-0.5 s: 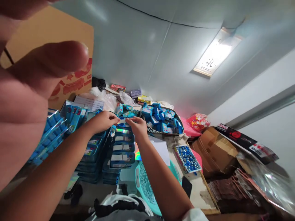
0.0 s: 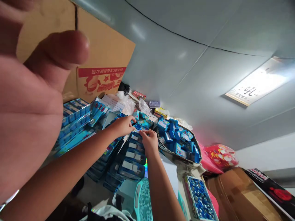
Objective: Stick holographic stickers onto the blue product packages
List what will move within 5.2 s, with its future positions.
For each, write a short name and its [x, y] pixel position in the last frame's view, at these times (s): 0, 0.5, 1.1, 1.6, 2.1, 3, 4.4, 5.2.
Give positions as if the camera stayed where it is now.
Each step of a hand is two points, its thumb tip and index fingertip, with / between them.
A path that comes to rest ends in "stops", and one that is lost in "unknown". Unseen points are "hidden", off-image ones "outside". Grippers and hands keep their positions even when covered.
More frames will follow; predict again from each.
holographic sticker sheet: [146, 168] [146, 168] [152, 167] [156, 167] [154, 167] [177, 148] [162, 166] [169, 164]
small holographic sticker: [137, 130] [136, 130] [141, 127] [144, 128] [144, 128] [144, 128] [144, 128] hidden
small holographic sticker: hidden hidden hidden hidden hidden hidden [155, 140] [145, 121]
left hand: [135, 128]/[135, 123] [134, 127]/[135, 123] [133, 131]/[139, 123] [140, 129]/[138, 123] [139, 129]/[139, 122] [160, 139]/[166, 135] [152, 136]/[149, 132] [149, 124]/[145, 120]
right hand: [141, 130]/[141, 133] [142, 131]/[142, 132] [144, 134]/[147, 128] [164, 161]/[165, 160] [160, 168]/[163, 171] [180, 160]/[179, 148] [187, 179]/[183, 176] [147, 120]/[145, 119]

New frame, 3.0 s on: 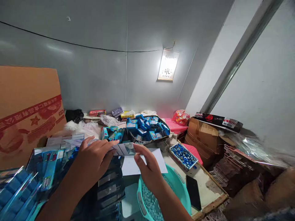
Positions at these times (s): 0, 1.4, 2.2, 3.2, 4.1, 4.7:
holographic sticker sheet: [125, 149] [143, 163] [140, 160] stops
small holographic sticker: hidden [109, 155] [103, 141] stops
left hand: [114, 150]/[119, 143] [104, 154]/[99, 153] [107, 141]/[103, 139] [95, 131]/[102, 132] [100, 137]/[104, 141] [102, 140]/[103, 141]
right hand: [134, 155]/[129, 147] [162, 157]/[161, 156] [104, 139]/[102, 138] [102, 140]/[101, 141] [104, 139]/[104, 140] [103, 139]/[104, 140]

